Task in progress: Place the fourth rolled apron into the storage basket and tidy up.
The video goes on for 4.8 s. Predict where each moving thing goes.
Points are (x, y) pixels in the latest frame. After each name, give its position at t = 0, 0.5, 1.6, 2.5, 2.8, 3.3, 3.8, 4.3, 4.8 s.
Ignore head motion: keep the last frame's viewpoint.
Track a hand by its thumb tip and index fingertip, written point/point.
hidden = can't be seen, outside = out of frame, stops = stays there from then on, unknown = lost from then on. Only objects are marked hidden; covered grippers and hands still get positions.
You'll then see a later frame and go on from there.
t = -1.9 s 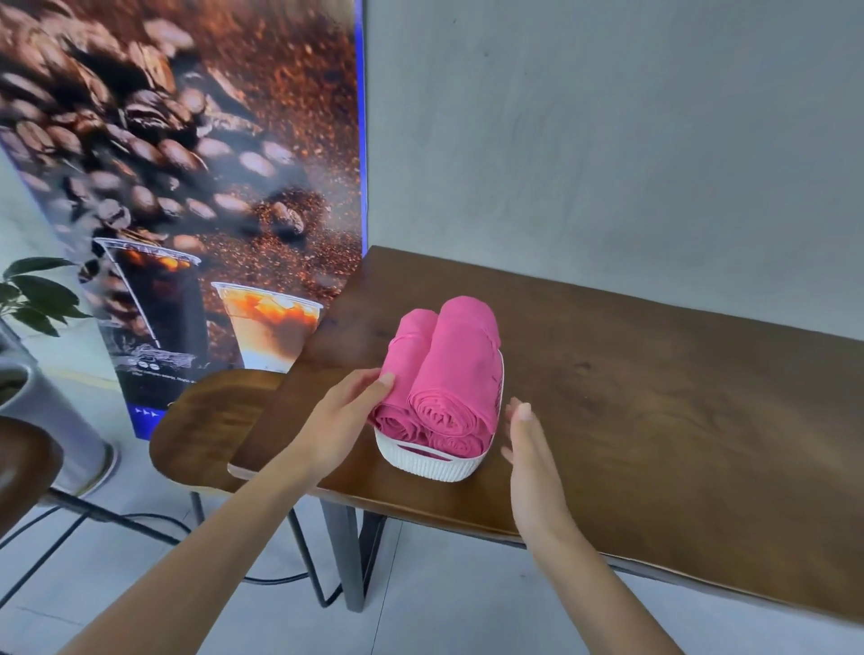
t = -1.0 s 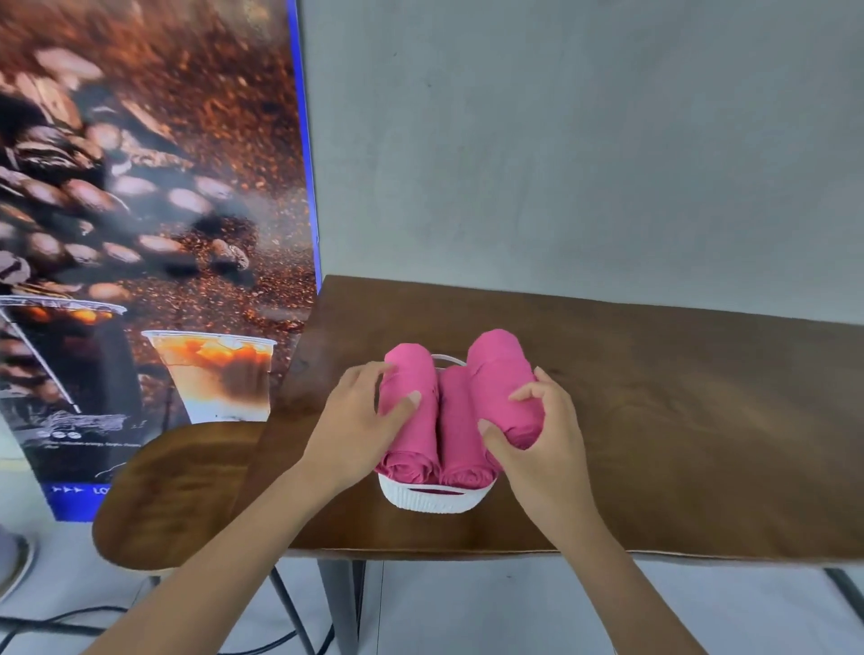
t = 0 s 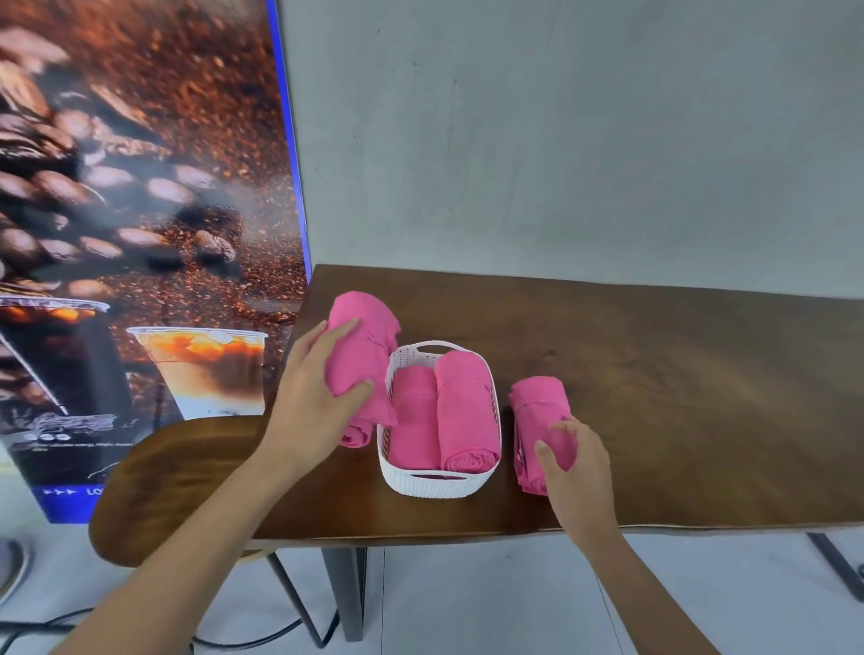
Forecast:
rolled pink apron: (359, 367) (341, 433) stops
rolled pink apron: (467, 411) (459, 410) (445, 388) (509, 399) (511, 400) (518, 401) (476, 387) (465, 403) (458, 409)
rolled pink apron: (414, 417) (414, 417) (414, 417) (439, 414) (443, 415) (437, 400) (412, 380) (410, 400) (412, 406)
left hand: (369, 381)/(356, 320) (344, 436)/(332, 393) (386, 449)/(382, 396) (475, 435)/(451, 388) (470, 429)/(457, 386) (440, 396)/(436, 351) (403, 363)/(397, 331) (407, 381)/(399, 350) (417, 378)/(414, 384)
right hand: (539, 445)/(547, 428) (463, 406)/(490, 388) (457, 397)/(493, 353) (503, 408)/(528, 364) (501, 407)/(530, 363) (505, 402)/(538, 366) (484, 378)/(504, 359) (461, 392)/(487, 362) (449, 406)/(461, 383)

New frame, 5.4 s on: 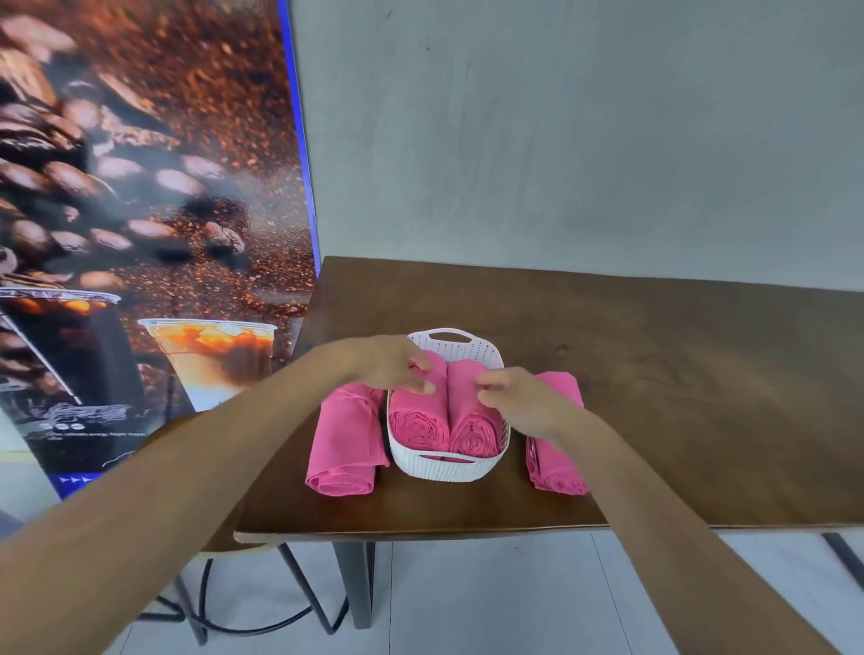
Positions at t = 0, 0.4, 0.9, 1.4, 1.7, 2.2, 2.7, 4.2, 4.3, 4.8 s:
rolled pink apron: (558, 435) (558, 435) (558, 435) (558, 435) (558, 435) (556, 439) (569, 424) (488, 390) (487, 389) (453, 342)
rolled pink apron: (347, 435) (347, 435) (347, 435) (347, 435) (347, 435) (353, 433) (343, 400) (442, 385) (443, 385) (409, 341)
white plastic storage basket: (447, 409) (447, 409) (447, 409) (447, 409) (447, 409) (447, 409) (447, 409) (447, 409) (450, 425) (422, 383)
left hand: (430, 389)/(420, 383) (420, 408)/(425, 358) (430, 434)/(426, 364) (429, 422)/(419, 353) (361, 388)/(345, 362) (376, 412)/(346, 418) (374, 378)/(319, 377) (449, 344)/(428, 313) (446, 346)/(426, 310) (406, 316)/(386, 288)
right hand: (487, 399)/(484, 393) (468, 417)/(475, 372) (457, 438)/(462, 374) (474, 418)/(485, 359) (555, 414)/(586, 384) (534, 438)/(565, 440) (547, 423)/(560, 422) (470, 354)/(505, 327) (473, 356)/(505, 330) (443, 319)/(463, 298)

